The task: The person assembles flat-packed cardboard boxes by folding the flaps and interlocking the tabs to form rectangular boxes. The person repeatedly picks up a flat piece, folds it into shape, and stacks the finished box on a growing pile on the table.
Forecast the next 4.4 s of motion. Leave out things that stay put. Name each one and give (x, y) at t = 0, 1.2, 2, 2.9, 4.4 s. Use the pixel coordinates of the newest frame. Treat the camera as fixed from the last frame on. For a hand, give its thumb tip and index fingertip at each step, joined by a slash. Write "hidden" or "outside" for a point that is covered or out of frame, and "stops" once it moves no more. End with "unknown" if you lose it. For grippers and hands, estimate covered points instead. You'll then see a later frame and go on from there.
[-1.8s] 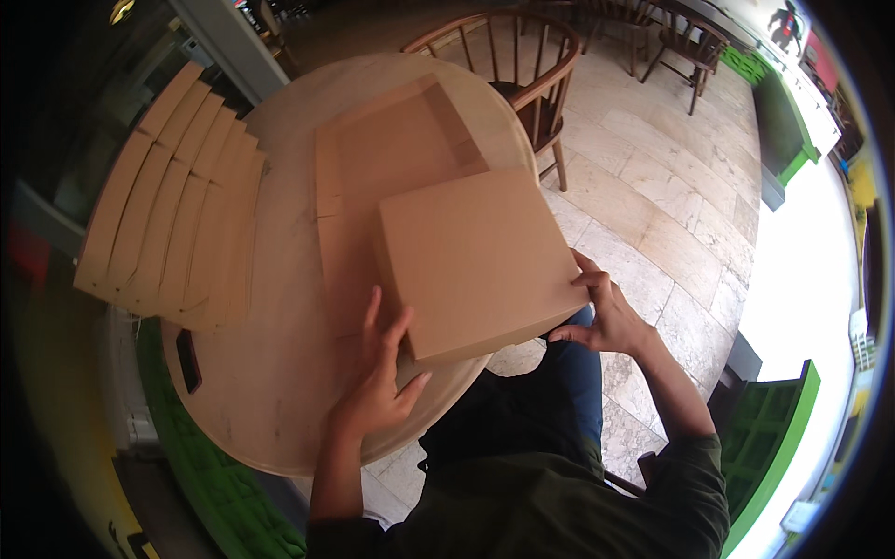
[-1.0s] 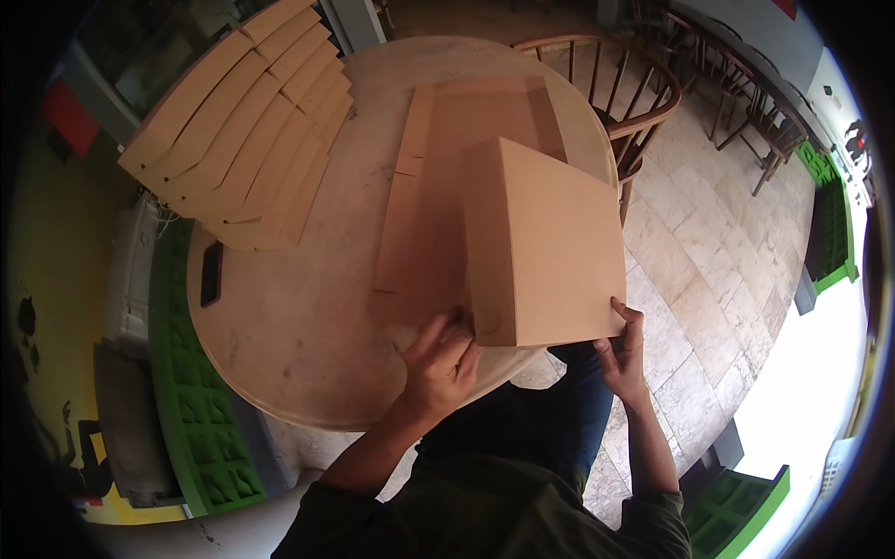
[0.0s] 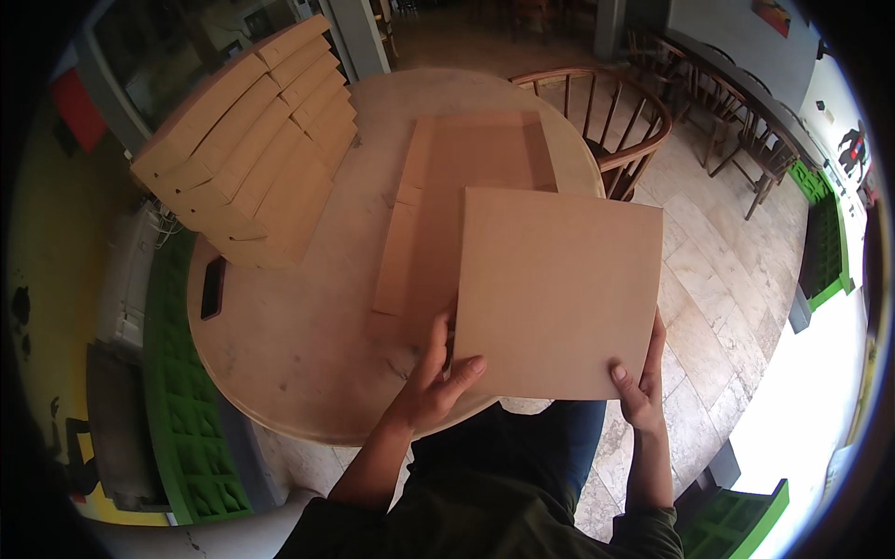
closed brown cardboard box: (557, 293) (417, 243) (257, 6) (230, 52) (254, 39)
foldable cardboard box blank: (454, 182) (454, 182) (454, 182) (454, 182) (472, 242)
left hand: (484, 361)/(459, 294) (322, 237)/(323, 189) (425, 269)/(414, 260) (427, 276)/(414, 266) (480, 361)/(465, 335)
right hand: (614, 366)/(650, 301) (562, 378)/(604, 247) outside (260, 16)/(284, 25) (506, 261)/(504, 257)

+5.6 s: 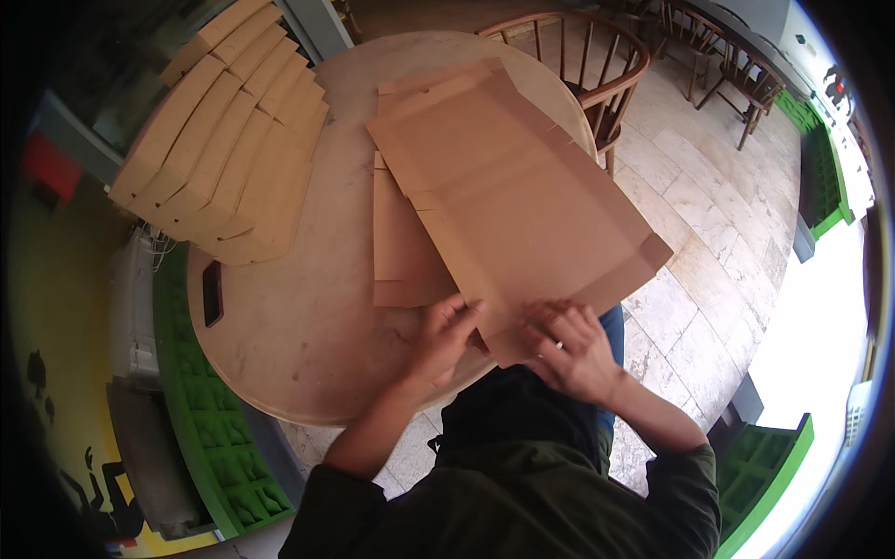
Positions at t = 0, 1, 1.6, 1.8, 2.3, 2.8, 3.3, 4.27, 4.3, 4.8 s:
foldable cardboard box blank: (510, 210) (519, 205) (515, 207) (515, 203) (509, 203) (504, 199) (510, 204) (469, 202) stops
left hand: (480, 299)/(494, 299) (531, 326)/(536, 330) (534, 320)/(542, 322) (532, 318)/(533, 324) (533, 325)/(519, 337) (542, 358)/(545, 325) (530, 367)/(526, 362) (514, 351)/(497, 351) (520, 347)/(501, 352) (511, 329)/(498, 338)
right hand: (544, 353)/(528, 332) (568, 338)/(555, 323) (567, 332)/(547, 317) (567, 334)/(543, 321) (544, 323)/(544, 319) (540, 327)/(540, 330) (536, 335)/(539, 340) (540, 326)/(534, 327) (536, 329)/(530, 331) (521, 331)/(523, 339)

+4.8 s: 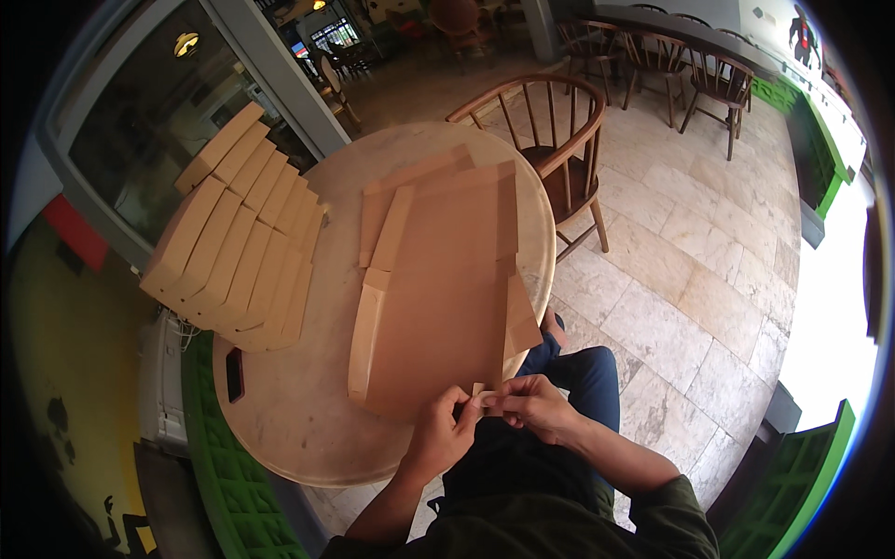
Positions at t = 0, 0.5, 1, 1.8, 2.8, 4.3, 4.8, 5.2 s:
left hand: (478, 399)/(469, 408) (482, 400)/(471, 408) (474, 400)/(475, 394) (479, 397)/(478, 398) (508, 287)/(499, 277) (487, 320)/(494, 303) (485, 315)/(491, 312) (490, 316)/(494, 322)
right hand: (487, 400)/(491, 407) (480, 402)/(488, 413) (480, 403)/(488, 415) (485, 404)/(489, 417) (508, 315)/(504, 318) (504, 329)/(503, 328) (500, 324)/(503, 330) (496, 323)/(501, 337)

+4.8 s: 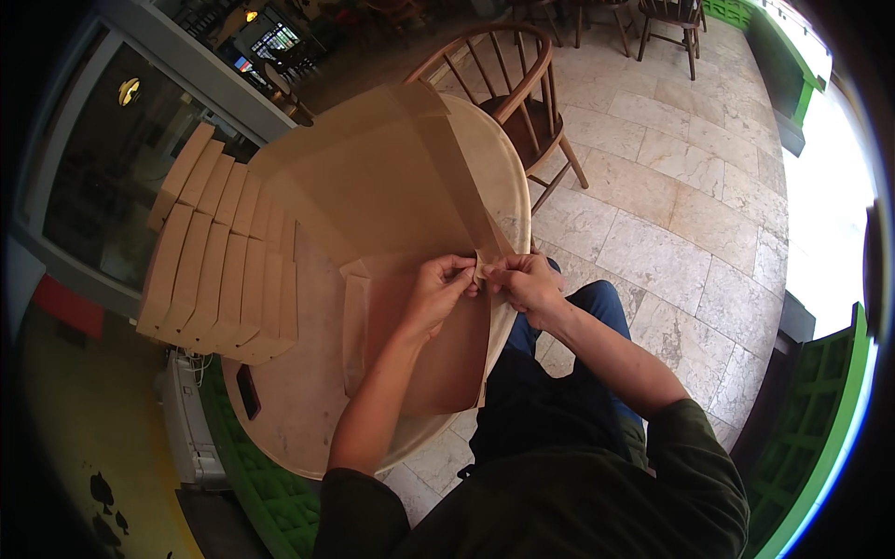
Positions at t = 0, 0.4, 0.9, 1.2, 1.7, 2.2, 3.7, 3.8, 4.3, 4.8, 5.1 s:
foldable cardboard box blank: (406, 254) (405, 256) (403, 253) (407, 252) (405, 257) (404, 260) (376, 290) (382, 283) (374, 291) (380, 281) (385, 286)
left hand: (471, 270)/(476, 266) (476, 269)/(481, 274) (476, 269)/(481, 271) (478, 270)/(483, 269) (478, 269)/(481, 273) (467, 272)/(474, 272) (367, 291)/(374, 293) (373, 293)/(369, 291) (355, 280)/(349, 278) (377, 260)/(369, 267) (381, 258)/(376, 264)
right hand: (487, 275)/(491, 280) (483, 275)/(490, 288) (484, 270)/(498, 286) (483, 266)/(497, 283) (481, 274)/(493, 287) (480, 267)/(487, 280) (457, 272)/(439, 266) (446, 285)/(432, 276) (436, 286)/(419, 279) (400, 254)/(404, 245) (399, 254)/(403, 248)

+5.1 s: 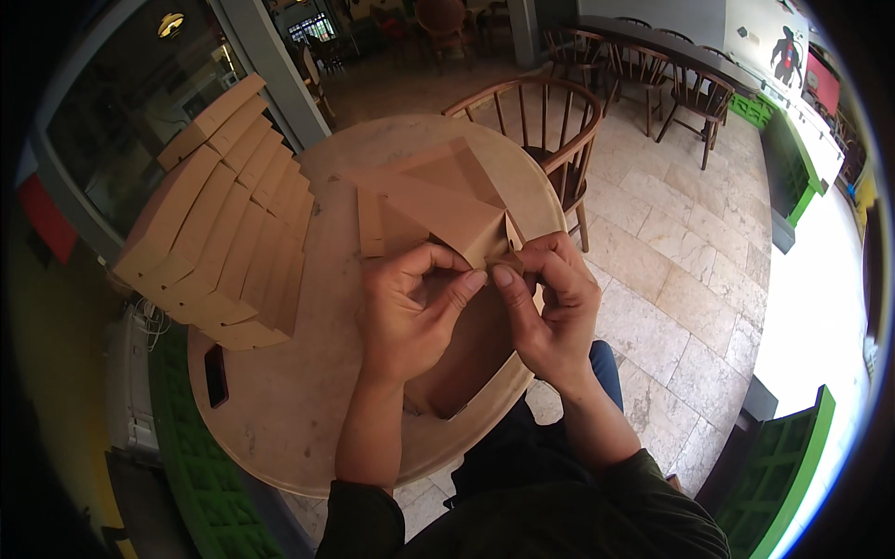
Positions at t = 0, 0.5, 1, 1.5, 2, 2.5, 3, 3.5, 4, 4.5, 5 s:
foldable cardboard box blank: (471, 300) (474, 294) (470, 293) (458, 296) (486, 271) (488, 274) (498, 279) (499, 263) (521, 270) stops
left hand: (475, 271)/(466, 276) (481, 268)/(482, 265) (491, 273)/(497, 245) (475, 276)/(487, 239) (422, 262)/(407, 249) (420, 297)/(412, 297) (425, 303)/(422, 300) (441, 305)/(442, 307) (446, 300)/(446, 307) stops
right hand: (494, 272)/(502, 267) (518, 272)/(526, 264) (513, 286)/(516, 273) (474, 320)/(522, 234) (564, 173)/(563, 140) (505, 227)/(492, 197) (412, 274)/(420, 268) (454, 284)/(449, 279) (467, 307)/(459, 307) (465, 304)/(460, 303) (466, 315)/(459, 312)

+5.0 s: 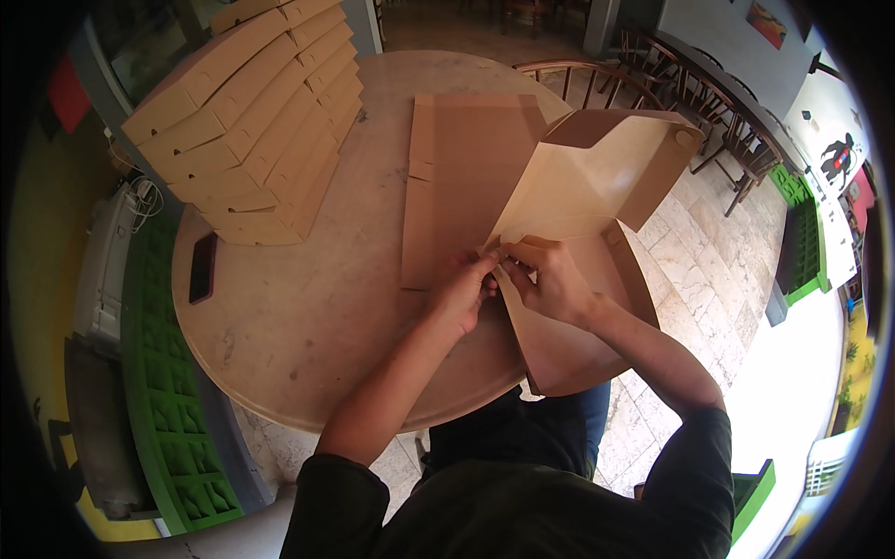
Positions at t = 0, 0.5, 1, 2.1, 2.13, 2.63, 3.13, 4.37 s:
foldable cardboard box blank: (576, 238) (577, 242) (574, 237) (562, 248) (566, 250) (560, 250) (576, 254) (600, 244)
left hand: (497, 250)/(493, 257) (495, 253)/(490, 259) (505, 254)/(500, 264) (475, 166)/(471, 155) (478, 160)/(474, 151) (466, 145)/(456, 163) (503, 172)/(483, 194) (515, 171)/(503, 191)
right hand: (512, 267)/(506, 261) (509, 272)/(507, 268) (502, 256)/(503, 264) (533, 136)/(532, 164) (529, 131)/(532, 157) (544, 145)/(540, 137) (530, 173)/(527, 163) (544, 182)/(547, 168)

